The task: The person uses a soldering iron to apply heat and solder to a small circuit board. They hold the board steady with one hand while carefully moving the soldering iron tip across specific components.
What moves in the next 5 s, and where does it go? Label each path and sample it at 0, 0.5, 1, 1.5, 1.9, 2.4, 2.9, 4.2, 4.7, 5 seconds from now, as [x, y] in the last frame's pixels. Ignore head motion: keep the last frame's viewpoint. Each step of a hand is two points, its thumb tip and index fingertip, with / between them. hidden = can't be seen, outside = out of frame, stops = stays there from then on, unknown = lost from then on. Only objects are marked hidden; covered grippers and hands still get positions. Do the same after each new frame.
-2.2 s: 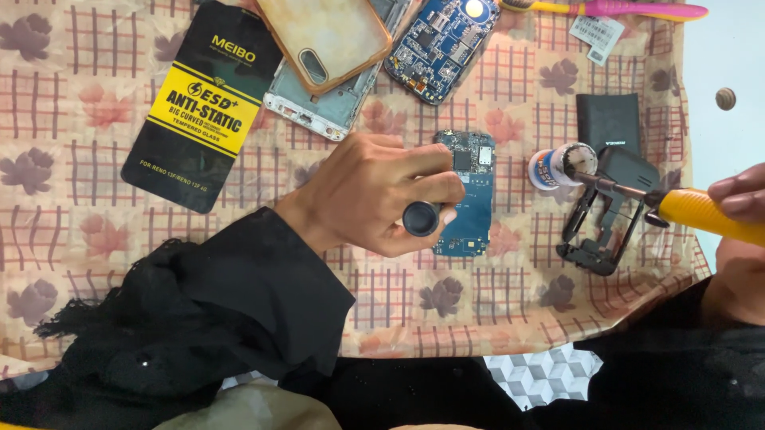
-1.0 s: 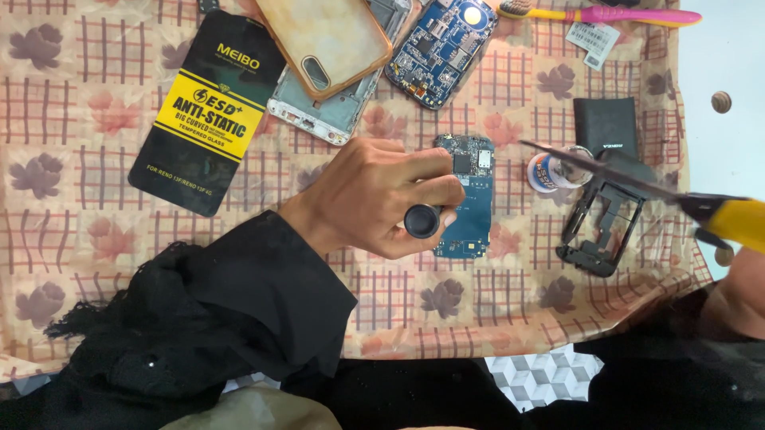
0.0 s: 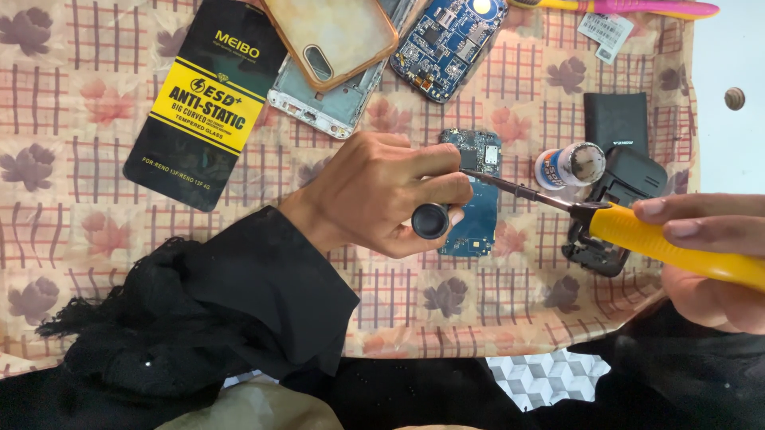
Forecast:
yellow-handled soldering iron: [611, 223] [616, 222] [618, 223] [618, 227] [608, 228] [621, 225] [608, 227] [632, 224] [639, 222] [633, 216]
right hand: [646, 234]/[670, 237] [658, 241]/[680, 229] [687, 241]/[693, 237] [668, 264]/[675, 237] [662, 259]/[696, 273] [669, 249]/[685, 234] [661, 264]/[678, 257] [690, 243]/[702, 237] [676, 235]/[697, 227] [672, 237]/[695, 224]

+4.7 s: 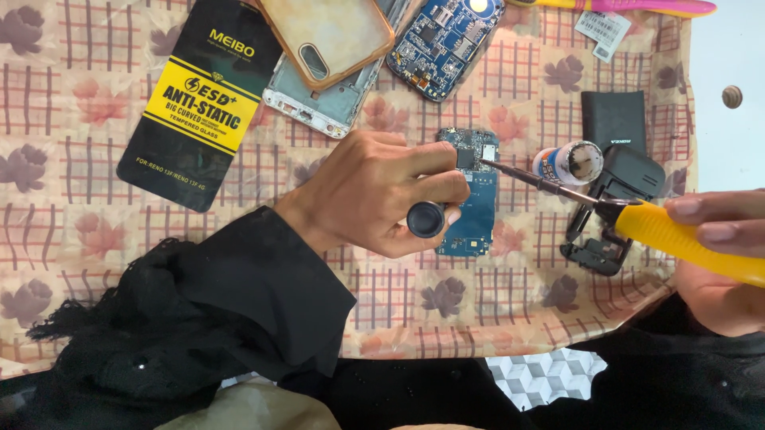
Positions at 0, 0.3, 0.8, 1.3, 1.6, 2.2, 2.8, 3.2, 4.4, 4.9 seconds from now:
yellow-handled soldering iron: [636, 221] [630, 215] [620, 212] [621, 215] [620, 215] [626, 212] [584, 212] [581, 207] stops
screwdriver with round black cap: [424, 220] [424, 220] [424, 221] [421, 221] [426, 222] [426, 219] [414, 220] [411, 204] [414, 204] [416, 211]
left hand: [450, 214]/[449, 197] [450, 214]/[449, 198] [450, 214]/[449, 198] [447, 215]/[450, 197] [447, 216]/[452, 196] [452, 215]/[451, 196] [442, 208]/[440, 194] [440, 201]/[435, 188] [442, 199]/[438, 186] [443, 207]/[444, 189]
right hand: [673, 234]/[694, 225] [669, 236]/[692, 223] [691, 227]/[708, 260] [676, 232]/[702, 249] [679, 233]/[691, 241] [708, 246]/[714, 254] [638, 278]/[716, 245] [636, 292]/[687, 247] [629, 288]/[698, 243] [639, 297]/[706, 244]

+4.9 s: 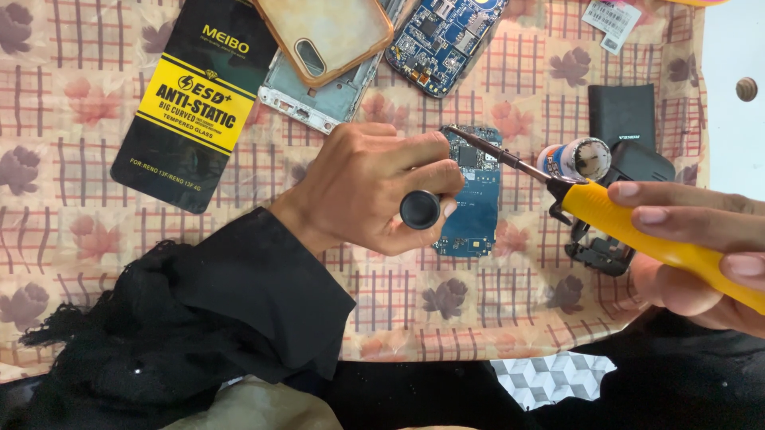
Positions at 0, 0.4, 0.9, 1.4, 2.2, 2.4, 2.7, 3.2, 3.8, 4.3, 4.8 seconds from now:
right hand: [647, 296]/[718, 244] [650, 280]/[729, 241] [647, 288]/[730, 242] [639, 282]/[728, 241] [649, 288]/[728, 250] [641, 289]/[716, 246] [638, 276]/[693, 232] [654, 287]/[735, 250] [658, 271]/[708, 248] [645, 272]/[721, 244] [647, 276]/[696, 244]

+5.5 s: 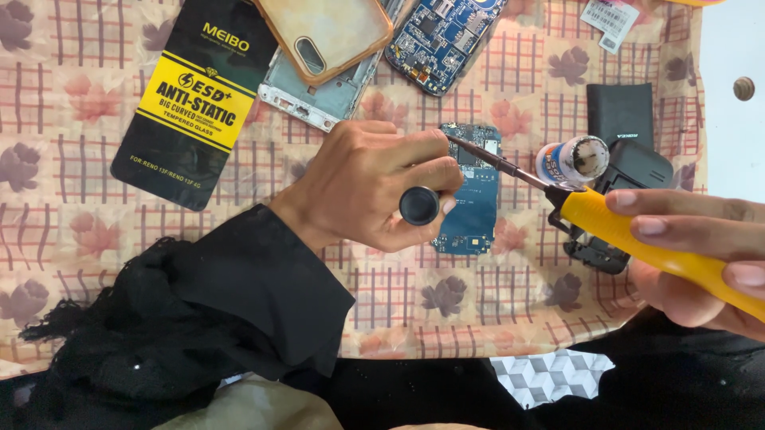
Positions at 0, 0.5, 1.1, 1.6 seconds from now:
right hand: [639, 289]/[706, 244] [636, 270]/[702, 230] [643, 282]/[710, 242] [638, 296]/[646, 245]

